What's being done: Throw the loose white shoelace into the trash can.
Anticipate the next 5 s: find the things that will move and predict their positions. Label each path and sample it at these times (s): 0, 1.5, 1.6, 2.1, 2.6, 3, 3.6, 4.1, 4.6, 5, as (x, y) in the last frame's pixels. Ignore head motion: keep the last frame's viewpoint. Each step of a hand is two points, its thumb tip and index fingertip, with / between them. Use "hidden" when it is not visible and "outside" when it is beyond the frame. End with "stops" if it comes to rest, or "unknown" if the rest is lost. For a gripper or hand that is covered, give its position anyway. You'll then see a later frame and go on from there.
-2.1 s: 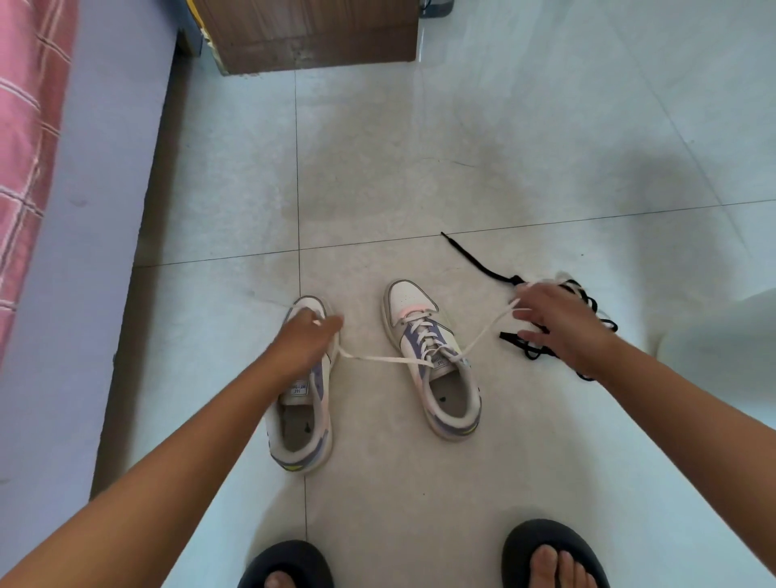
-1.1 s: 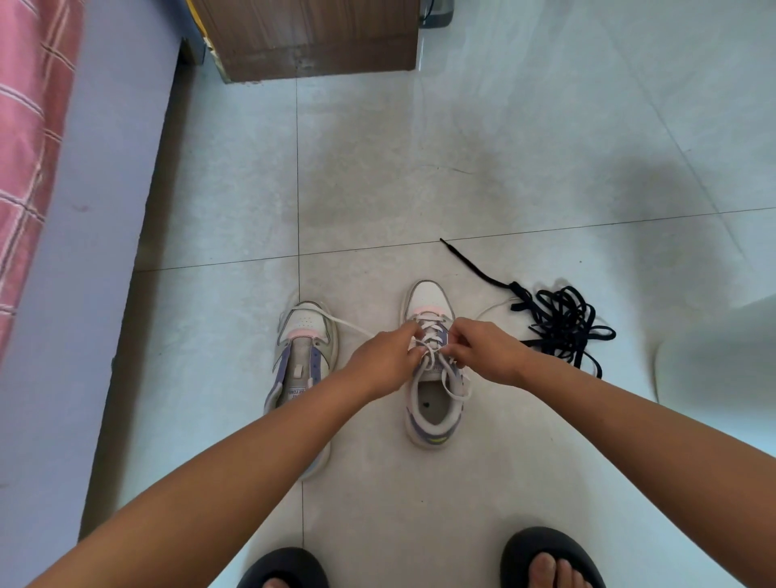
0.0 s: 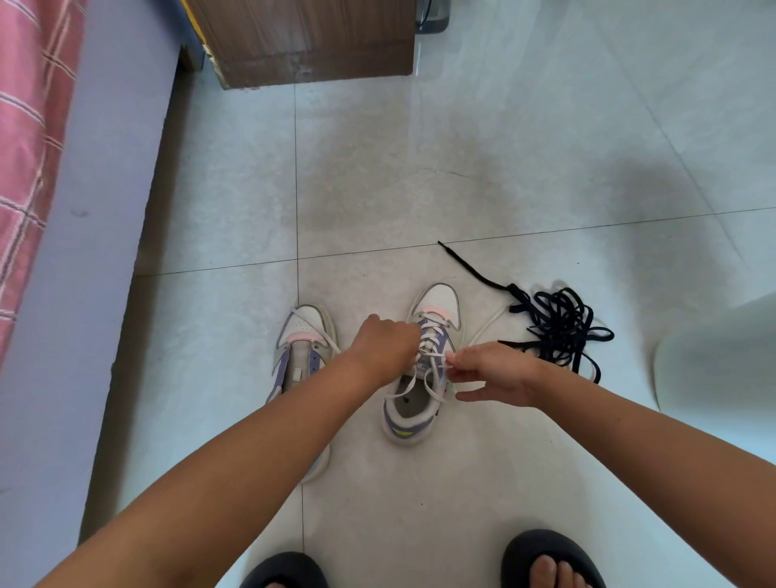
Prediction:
white and purple sneaker: (423, 366) (409, 355) (408, 355) (412, 358) (418, 357) (424, 355) (425, 357) (419, 364) (442, 360) (441, 360)
white shoelace: (433, 347) (421, 327) (420, 329) (417, 331) (415, 330) (421, 327) (426, 329) (417, 336) (418, 329) (433, 343)
left hand: (404, 338)/(402, 331) (401, 347)/(414, 323) (399, 346)/(414, 323) (403, 353)/(398, 327) (336, 294)/(323, 283) (311, 294)/(311, 295) (427, 344)/(415, 335) (392, 357)/(400, 343) (398, 331)/(382, 331) (388, 412)/(360, 438)
right hand: (443, 357)/(443, 366) (503, 258)/(496, 251) (513, 256)/(505, 248) (450, 336)/(457, 285) (436, 354)/(443, 344) (439, 356)/(448, 349) (430, 351)/(443, 342) (445, 357)/(433, 344) (458, 362)/(442, 350) (463, 394)/(470, 390)

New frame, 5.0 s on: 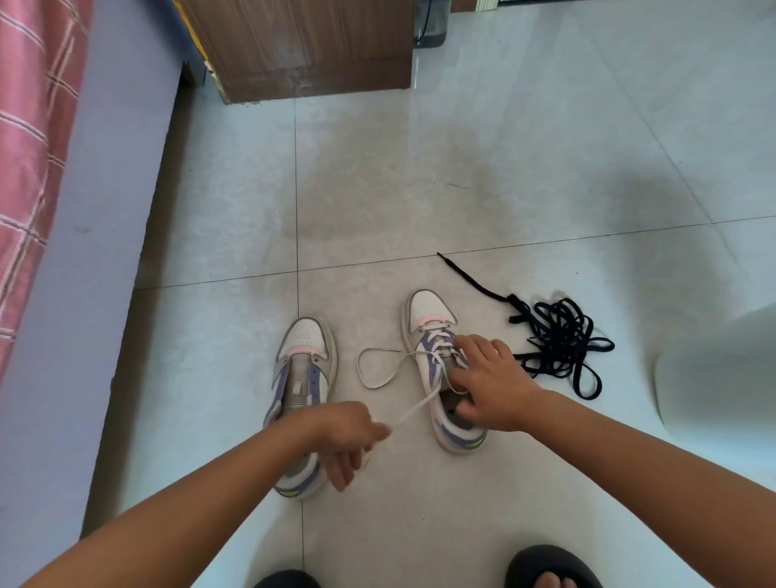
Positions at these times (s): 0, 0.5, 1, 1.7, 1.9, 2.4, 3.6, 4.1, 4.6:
white shoelace: (433, 355) (449, 355) (448, 355) (442, 358) (440, 358) (449, 355) (451, 351) (454, 351) (444, 357)
left hand: (388, 427)/(360, 453) (444, 352)/(431, 362) (427, 345)/(424, 345) (434, 356)/(422, 372) (425, 353)/(418, 359) (429, 343)/(414, 362) (418, 348)/(406, 342) (452, 363)/(436, 343) (409, 386)/(401, 380)
right hand: (463, 408)/(471, 403) (486, 356)/(501, 339) (453, 369)/(467, 364) (467, 323)/(482, 326) (445, 373)/(462, 365) (459, 380)/(470, 381) (463, 356)/(471, 364) (460, 360)/(471, 370) (467, 367)/(472, 354)

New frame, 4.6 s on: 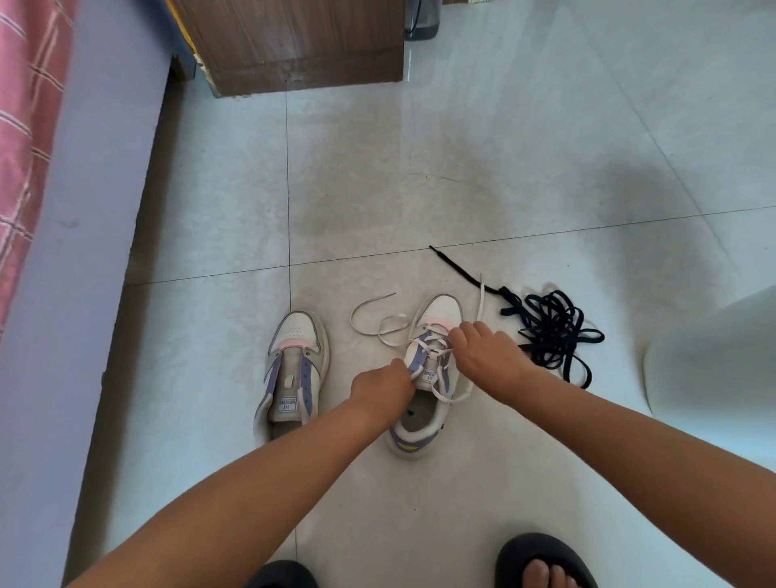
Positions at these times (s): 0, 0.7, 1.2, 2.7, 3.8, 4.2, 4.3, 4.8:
white and purple sneaker: (427, 377) (426, 381) (417, 383) (410, 377) (434, 395) (411, 398) (404, 399) (400, 403)
white shoelace: (435, 349) (441, 351) (429, 352) (400, 346) (403, 357) (404, 367) stops
left hand: (400, 379)/(393, 373) (391, 386)/(387, 380) (385, 392)/(380, 385) (389, 371)/(375, 360) (342, 312)/(331, 319) (386, 392)/(382, 390) (374, 393)/(370, 392) (389, 388)/(370, 382)
right hand: (457, 359)/(463, 346) (534, 297)/(550, 306) (587, 252)/(595, 250) (460, 410)/(442, 382) (443, 391)/(443, 384) (439, 336)/(450, 359) (471, 311)/(486, 338) (473, 311)/(484, 311)

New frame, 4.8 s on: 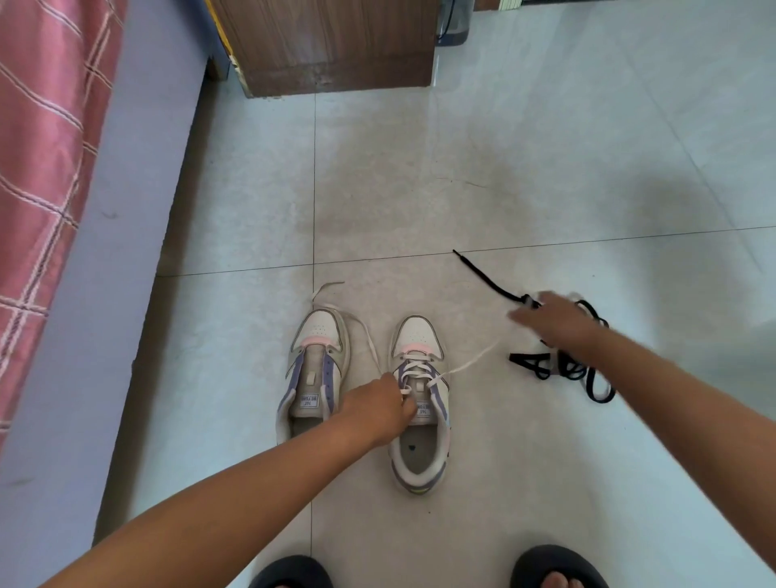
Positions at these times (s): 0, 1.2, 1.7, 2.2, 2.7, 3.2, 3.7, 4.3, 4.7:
white and purple sneaker: (421, 405) (461, 404) (475, 406) (446, 401) (443, 394) (439, 398) (438, 408) (426, 389) (412, 405)
white shoelace: (424, 373) (435, 366) (439, 350) (474, 327) (448, 346) (441, 341) (448, 359) (449, 349) (430, 361)
left hand: (411, 389)/(390, 382) (309, 304)/(310, 297) (327, 298)/(315, 298) (447, 357)/(453, 352) (413, 342)/(416, 350) (435, 333)/(434, 334) (403, 412)/(404, 410) (397, 398)/(392, 391) (392, 406)/(380, 412)
right hand: (498, 316)/(509, 317) (479, 395)/(486, 383) (492, 401)/(499, 390) (455, 393)/(466, 377) (458, 393)/(465, 380) (437, 362)/(442, 364) (503, 315)/(511, 302) (576, 264)/(585, 275) (523, 286)/(522, 270)

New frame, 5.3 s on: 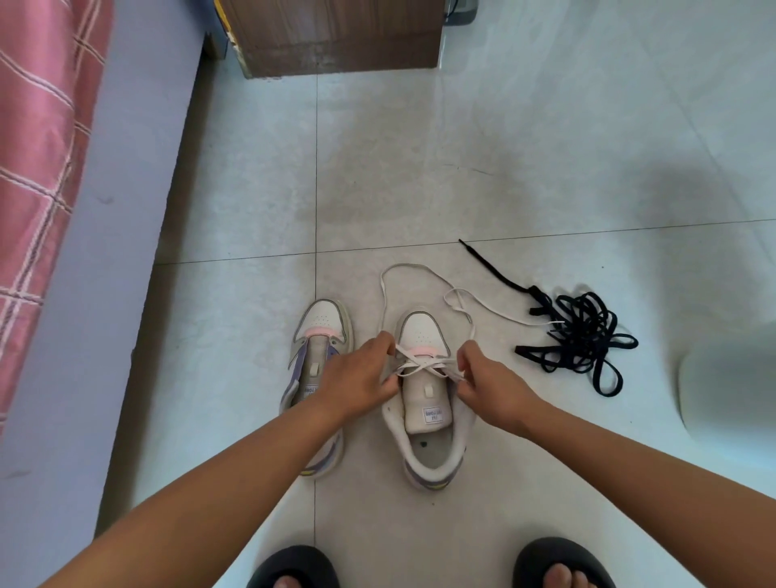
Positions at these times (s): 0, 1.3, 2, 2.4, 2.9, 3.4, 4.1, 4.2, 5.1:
white and purple sneaker: (426, 398) (434, 403) (451, 398) (460, 393) (460, 390) (454, 385) (405, 399) (411, 399) (415, 402)
white shoelace: (427, 360) (432, 367) (446, 370) (438, 345) (431, 338) (440, 345) (407, 356) (407, 356) (448, 337)
left hand: (397, 370)/(388, 348) (425, 357)/(411, 349) (399, 350)/(410, 333) (343, 300)/(340, 307) (311, 318)/(314, 292) (444, 368)/(429, 347) (370, 397)/(383, 369) (375, 396)/(387, 369) (374, 398)/(379, 391)
right hand: (460, 381)/(461, 368) (438, 366)/(446, 359) (471, 359)/(474, 344) (491, 361)/(500, 374) (494, 358)/(500, 367) (469, 343)/(477, 352) (550, 299)/(553, 303) (478, 330)/(489, 349) (614, 246)/(622, 231)

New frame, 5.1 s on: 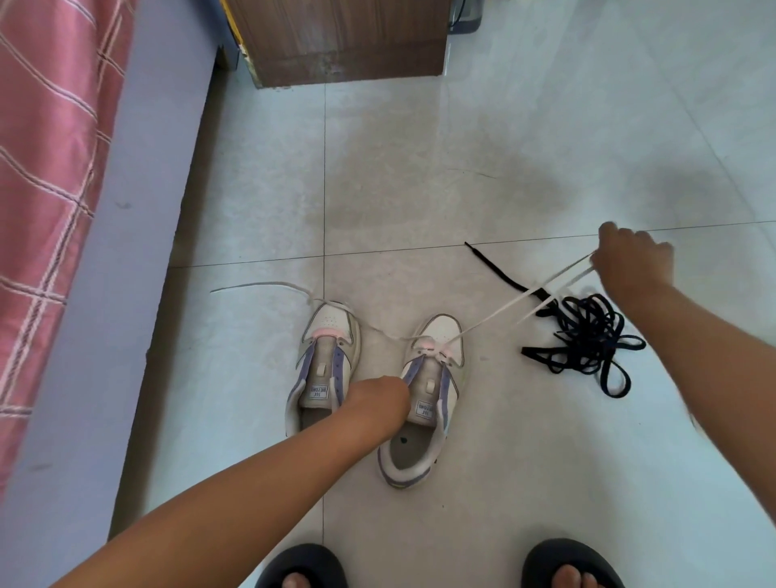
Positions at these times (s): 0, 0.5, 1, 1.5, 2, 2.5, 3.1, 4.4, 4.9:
white and purple sneaker: (422, 401) (419, 401) (420, 400) (421, 401) (415, 389) (411, 397) (400, 396) (421, 387) (421, 392)
white shoelace: (455, 338) (431, 353) (418, 355) (426, 354) (462, 338) (544, 264) (479, 298) (608, 139) (509, 265)
left hand: (381, 398)/(386, 391) (382, 393)/(392, 375) (390, 389)/(391, 385) (390, 387)/(395, 381) (380, 379)/(390, 354) (377, 387)/(380, 368) (432, 300)/(432, 318) (438, 365)/(405, 346) (561, 319)/(548, 218)
right hand: (620, 247)/(627, 232) (485, 443)/(481, 446) (432, 358)/(428, 355) (429, 352)/(450, 360) (540, 259)/(542, 265) (669, 137)/(668, 132) (544, 238)/(539, 203) (553, 168)/(564, 192) (496, 293)/(497, 301)

